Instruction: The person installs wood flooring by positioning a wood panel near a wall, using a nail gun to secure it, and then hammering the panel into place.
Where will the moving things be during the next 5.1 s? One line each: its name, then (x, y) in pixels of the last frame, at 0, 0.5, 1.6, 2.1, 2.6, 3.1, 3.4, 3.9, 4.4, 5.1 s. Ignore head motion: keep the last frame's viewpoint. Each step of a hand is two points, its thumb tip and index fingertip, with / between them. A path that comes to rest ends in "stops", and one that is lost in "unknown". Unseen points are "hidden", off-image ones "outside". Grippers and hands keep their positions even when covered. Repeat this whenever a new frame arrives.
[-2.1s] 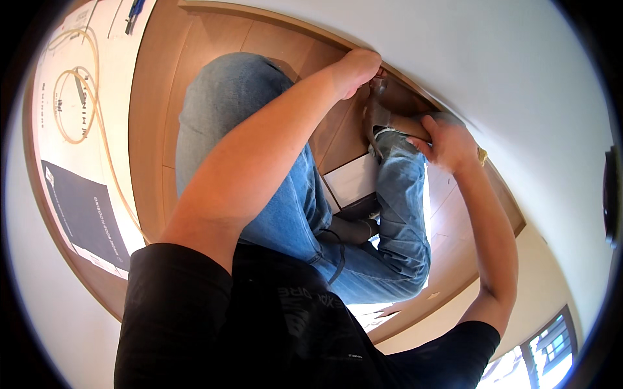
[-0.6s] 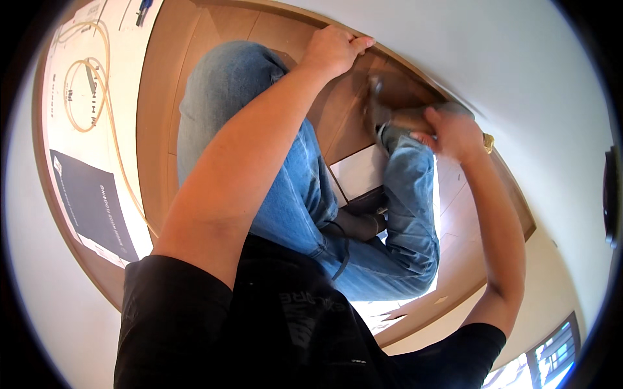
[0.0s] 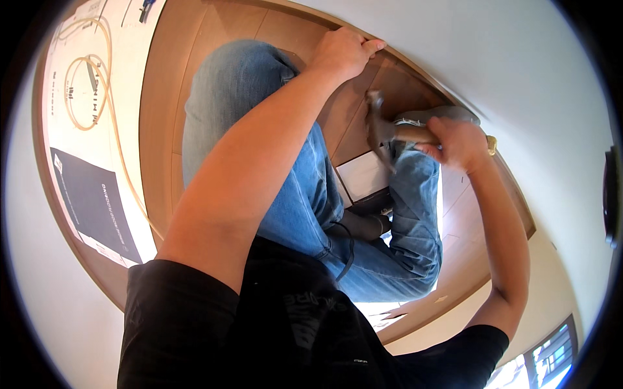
claw hammer with wooden handle: (411, 134) (413, 119) (410, 128) (397, 145) (403, 129) (419, 112) (409, 126) (393, 139) (435, 176) (425, 248)
left hand: (385, 43)/(367, 55) (381, 42)/(363, 55) (384, 44)/(368, 56) (384, 45)/(368, 58) (385, 43)/(368, 56) (385, 43)/(369, 55) (383, 44)/(367, 57) (383, 43)/(366, 55) (377, 40)/(361, 51) (371, 73)/(365, 66)
right hand: (420, 145)/(433, 127) (419, 136)/(435, 123) (418, 136)/(436, 127) (410, 151)/(426, 137) (409, 143)/(426, 130) (420, 131)/(438, 123) (409, 148)/(422, 131) (407, 147)/(423, 133) (428, 193)/(444, 193) (414, 253)/(413, 255)

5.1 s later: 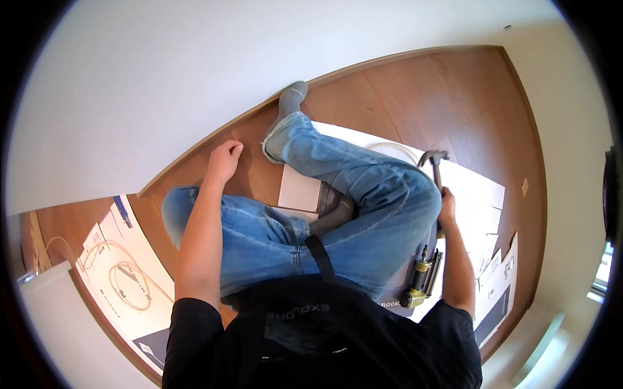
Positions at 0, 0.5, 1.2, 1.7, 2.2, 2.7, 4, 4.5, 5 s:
claw hammer with wooden handle: (437, 178) (416, 173) (419, 171) (430, 171) (436, 180) (449, 200) (105, 242) stops
long beige air hose: (142, 275) (142, 275) (142, 275) (142, 275) (142, 275) (152, 278) (158, 341) (150, 323) (150, 323)
gray strip of nails: (128, 273) (128, 273) (128, 273) (128, 273) (128, 273) (128, 273) (128, 273) (132, 277) (88, 261)
left hand: (240, 145)/(239, 145) (346, 105)/(345, 102) (339, 114)/(337, 110) (382, 116)/(379, 116) (161, 172)/(164, 169) (158, 268)/(158, 267) (180, 323)/(180, 323) (183, 321)/(183, 322) (189, 319)/(188, 319)
right hand: (433, 191)/(438, 194) (407, 199)/(411, 195) (405, 191)/(410, 187) (403, 203)/(408, 198) (403, 192)/(407, 186) (426, 190)/(429, 179) (111, 239)/(109, 230) (133, 264)/(131, 268) (93, 233)/(89, 224)

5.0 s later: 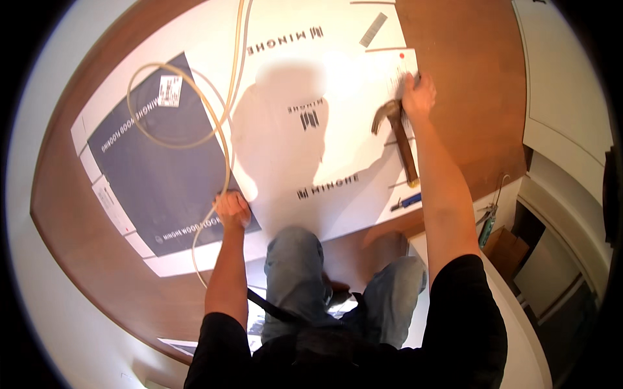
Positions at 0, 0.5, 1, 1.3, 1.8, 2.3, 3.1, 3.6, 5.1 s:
short wooden baseboard piece: (417, 236) (417, 236) (417, 236) (417, 236) (417, 236) (417, 236) (417, 236) (417, 236) (420, 221)
left hand: (239, 196)/(238, 194) (299, 150)/(299, 145) (359, 51)/(364, 48) (342, 49)/(351, 46) (343, 25)/(343, 22) (314, 60)/(316, 56) (292, 47)/(294, 44) (411, 135)/(413, 136) (431, 218)/(433, 209)
right hand: (409, 77)/(423, 72) (405, 87)/(404, 73) (402, 91)/(400, 79) (394, 88)/(399, 75) (433, 162)/(446, 159) (243, 258)/(237, 269) (243, 258)/(237, 269) (301, 272)/(297, 272) (394, 227)/(382, 238)

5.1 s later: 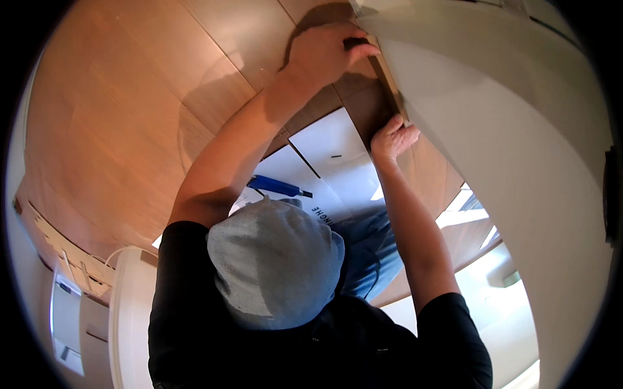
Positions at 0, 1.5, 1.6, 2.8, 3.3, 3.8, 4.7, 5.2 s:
short wooden baseboard piece: (386, 78) (387, 90) (389, 89) (381, 88) (383, 90) stops
left hand: (378, 55)/(360, 35) (369, 73)/(380, 64) (368, 72)/(379, 62) (367, 72)/(366, 56) (367, 73)/(366, 57) (365, 70)/(371, 62) (361, 67)/(367, 59) (358, 67)/(366, 59)
right hand: (396, 111)/(418, 110) (403, 113)/(405, 101) (404, 113)/(406, 101) (405, 112)/(409, 102) stops

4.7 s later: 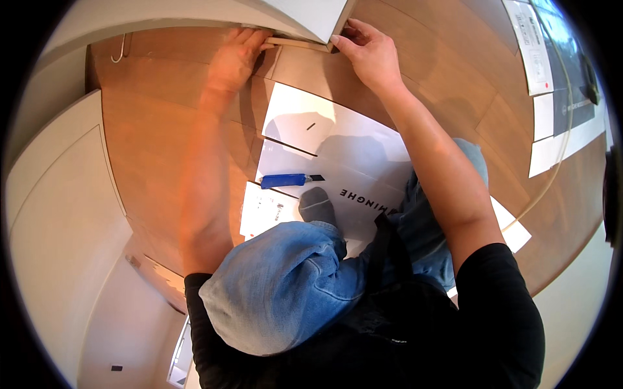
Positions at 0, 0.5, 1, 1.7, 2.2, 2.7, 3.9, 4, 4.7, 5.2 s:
blue utility knife: (288, 180) (288, 180) (288, 180) (292, 177) (274, 154) (401, 165) (272, 52) (265, 45) (282, 37) (275, 42)
short wooden baseboard piece: (291, 43) (291, 45) (287, 42) (286, 38) (286, 38) (286, 38) (269, 46) (272, 44) (283, 42) (289, 42)
left hand: (261, 45)/(264, 35) (260, 47)/(263, 36) (259, 45)/(263, 36) (283, 181)/(276, 163) (295, 155)/(300, 144) (353, 173)/(353, 141) (253, 32)/(247, 31) (252, 32)/(249, 32) (249, 24)/(248, 23) (257, 21)/(260, 19)
right hand: (332, 38)/(341, 25) (335, 35)/(344, 23) (331, 40)/(343, 25) (334, 28)/(349, 16) (321, 125)/(303, 136) (416, 160)/(400, 166) (294, 55)/(287, 32) (284, 48)/(280, 28) (300, 25)/(292, 17) (292, 22)/(280, 17)

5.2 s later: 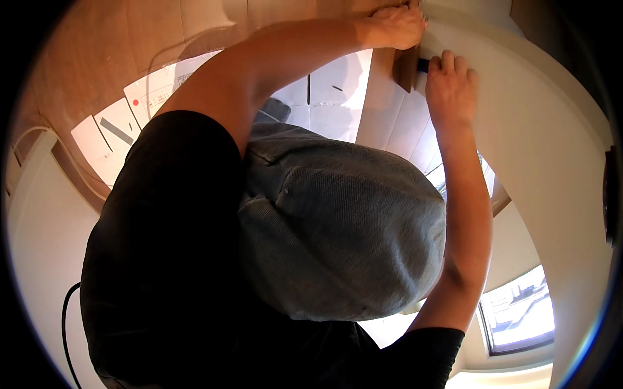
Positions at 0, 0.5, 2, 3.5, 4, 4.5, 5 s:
blue utility knife: (424, 65) (429, 70) (396, 115) (320, 144) stops
short wooden baseboard piece: (407, 56) (413, 59) (393, 63) hidden (327, 68) (327, 68) (315, 58)
left hand: (419, 27)/(413, 21) (420, 16)/(414, 12) (426, 35)/(432, 35) (395, 88)/(384, 70) (387, 76)/(385, 66) (376, 92)/(384, 80) (285, 55)/(300, 33)
right hand: (440, 80)/(440, 68) (441, 79)/(441, 67) (408, 135)/(413, 120) (374, 184)/(374, 183) stops

